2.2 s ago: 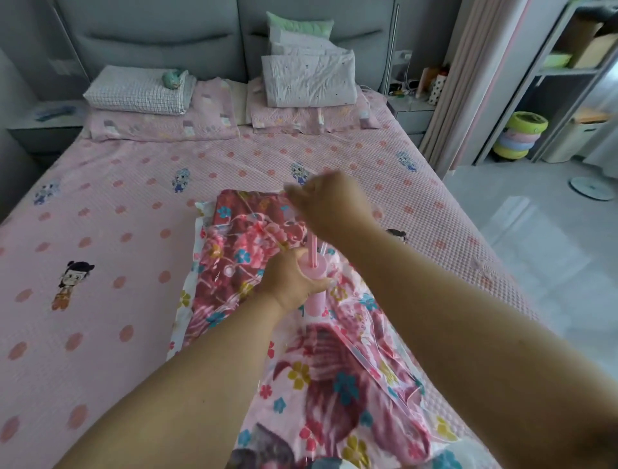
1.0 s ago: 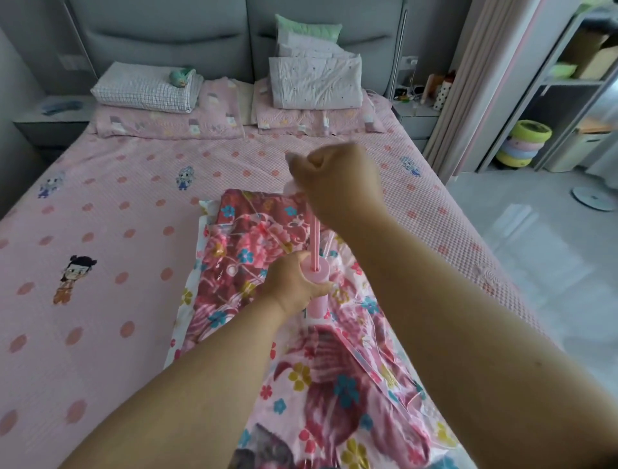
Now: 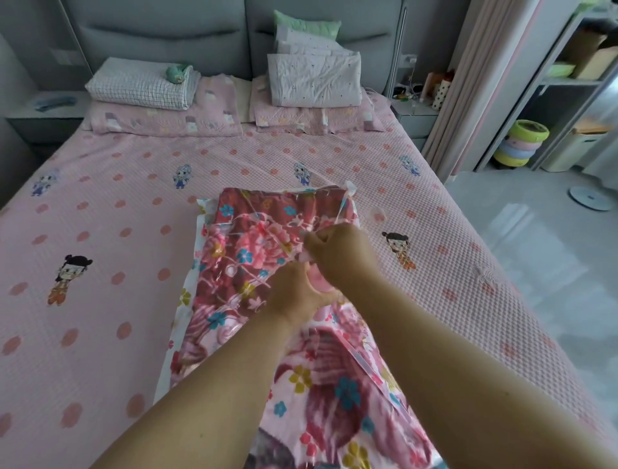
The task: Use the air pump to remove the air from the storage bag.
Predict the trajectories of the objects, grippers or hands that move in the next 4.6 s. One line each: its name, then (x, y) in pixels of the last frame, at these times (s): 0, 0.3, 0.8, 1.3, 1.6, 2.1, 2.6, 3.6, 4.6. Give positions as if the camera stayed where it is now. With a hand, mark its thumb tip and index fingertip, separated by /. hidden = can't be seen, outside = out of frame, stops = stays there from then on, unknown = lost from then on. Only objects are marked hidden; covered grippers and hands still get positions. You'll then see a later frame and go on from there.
left hand: (337, 297)/(323, 278) (334, 291)/(316, 263) (348, 286)/(327, 264) (338, 284)/(324, 261) (340, 285)/(326, 263) (339, 281)/(323, 260) (335, 283)/(316, 272) (337, 283)/(322, 267) (336, 288)/(321, 267)
right hand: (304, 231)/(322, 262) (304, 233)/(326, 259) (290, 204)/(327, 232) (291, 170)/(323, 203) (303, 191)/(321, 222) (293, 188)/(305, 205) (305, 240)/(309, 237) (291, 179)/(300, 200) (295, 192)/(302, 204)

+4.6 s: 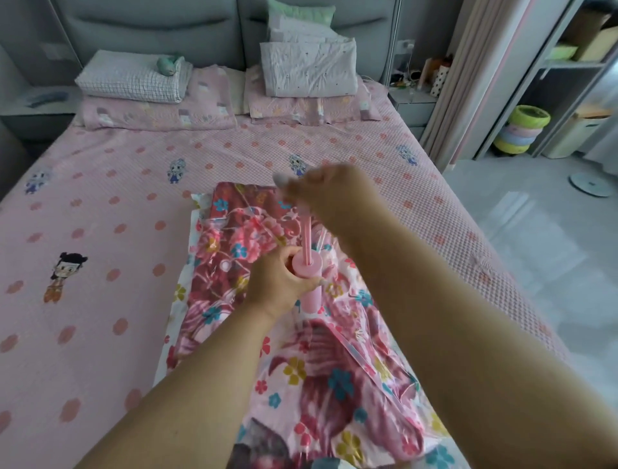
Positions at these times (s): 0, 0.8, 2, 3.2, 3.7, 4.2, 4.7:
right hand: (277, 184)/(286, 197) (272, 154)/(285, 183) (280, 191)/(294, 216) (287, 232)/(308, 253) (279, 208)/(299, 230) (271, 163)/(281, 192) (287, 235)/(299, 251)

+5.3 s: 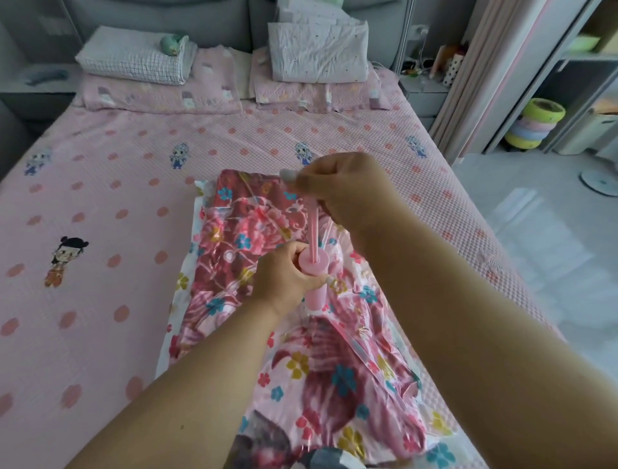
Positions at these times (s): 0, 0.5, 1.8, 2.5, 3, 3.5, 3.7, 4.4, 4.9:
pink hand air pump: (315, 274) (314, 271) (312, 269) (315, 267) (313, 267) (325, 260) (331, 255) (337, 255) (336, 255)
left hand: (333, 278)/(315, 262) (332, 277)/(314, 259) (330, 276)/(313, 255) (333, 273)/(312, 261) (331, 273)/(308, 259) (321, 318)/(307, 307) (332, 314)/(310, 300) (329, 308)/(319, 304) (327, 304)/(318, 303)
right hand: (279, 173)/(292, 190) (286, 227)/(301, 244) (283, 209)/(293, 225) (303, 233)/(313, 243) (305, 301)/(307, 264) (310, 306)/(315, 283) (313, 305)/(320, 289) (318, 311)/(320, 289) (315, 293)/(318, 283)

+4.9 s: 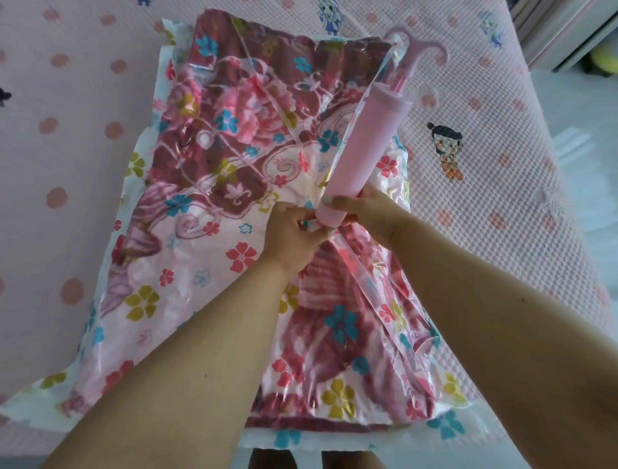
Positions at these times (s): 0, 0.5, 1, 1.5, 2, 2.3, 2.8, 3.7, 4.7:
pink hand air pump: (363, 150) (371, 152) (356, 144) (355, 141) (345, 133) (390, 106) (488, 204) (471, 244) (465, 234)
small white valve cap: hidden hidden hidden hidden hidden hidden (477, 298) (477, 298) (466, 251)
left hand: (335, 224)/(322, 220) (338, 224)/(327, 223) (343, 223)/(322, 220) (337, 221)/(323, 226) (346, 219)/(330, 209) (368, 197)/(354, 180) (476, 259)/(449, 252) (465, 243)/(467, 248) (474, 249)/(475, 255)
right hand: (322, 205)/(326, 191) (327, 206)/(340, 181) (316, 204)/(334, 175) (322, 198)/(339, 168) (318, 197)/(334, 169) (352, 149)/(355, 138) (465, 217)/(466, 221) (484, 270)/(479, 265) (471, 246)/(472, 241)

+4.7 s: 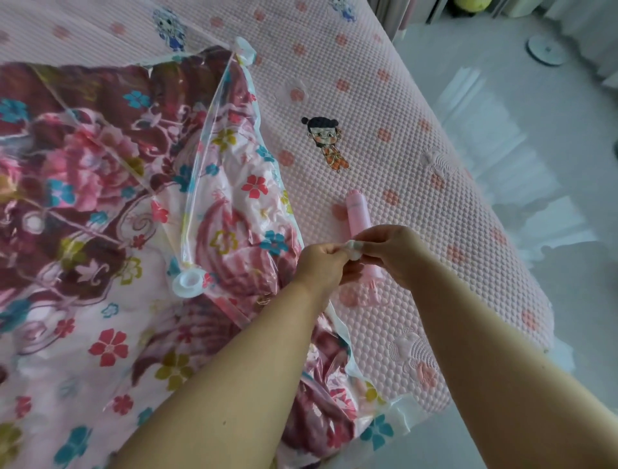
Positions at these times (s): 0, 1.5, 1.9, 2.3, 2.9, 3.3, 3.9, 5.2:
small white valve cap: (353, 250) (192, 281) (189, 281) (192, 275) (188, 281) (189, 282) (189, 283) (185, 289)
left hand: (356, 248)/(358, 254) (177, 284)/(175, 289) (179, 288)/(179, 289) (177, 286)/(178, 291) stops
right hand: (351, 246)/(352, 241) (196, 287)/(181, 265) (179, 294)/(206, 273) (184, 284)/(195, 256) (192, 289)/(175, 265) (187, 292)/(182, 266) (191, 286)/(181, 264) (168, 281)/(190, 261)

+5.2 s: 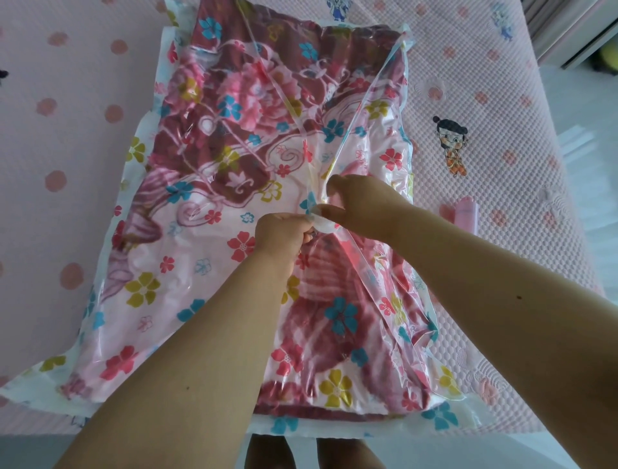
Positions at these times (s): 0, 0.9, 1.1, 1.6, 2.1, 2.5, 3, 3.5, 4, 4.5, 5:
floral vacuum storage bag with blanket: (267, 210) (267, 210) (267, 210) (267, 210) (267, 210) (267, 210) (267, 210) (267, 210) (276, 219) (214, 224) (41, 214)
small white valve cap: (323, 221) (324, 218) (324, 217) (324, 217) (324, 217) (324, 217) (324, 216) (324, 218) (324, 218) (265, 226) (102, 216)
left hand: (312, 217)/(314, 225) (312, 218)/(314, 224) (310, 218)/(314, 223) (312, 219)/(316, 225) (310, 220)/(315, 225) (311, 220)/(312, 228) (310, 223)/(315, 220) (278, 209)/(277, 197) (187, 214)/(112, 213) (120, 216)/(67, 239) outside
right hand: (316, 209)/(332, 200) (323, 222)/(325, 202) (321, 228)/(318, 192) (318, 221)/(326, 204) (320, 221)/(319, 199) (323, 218)/(329, 204) (321, 216)/(335, 208) (343, 193)/(357, 185) (362, 195)/(389, 205) (297, 202)/(324, 218) (140, 196)/(185, 205)

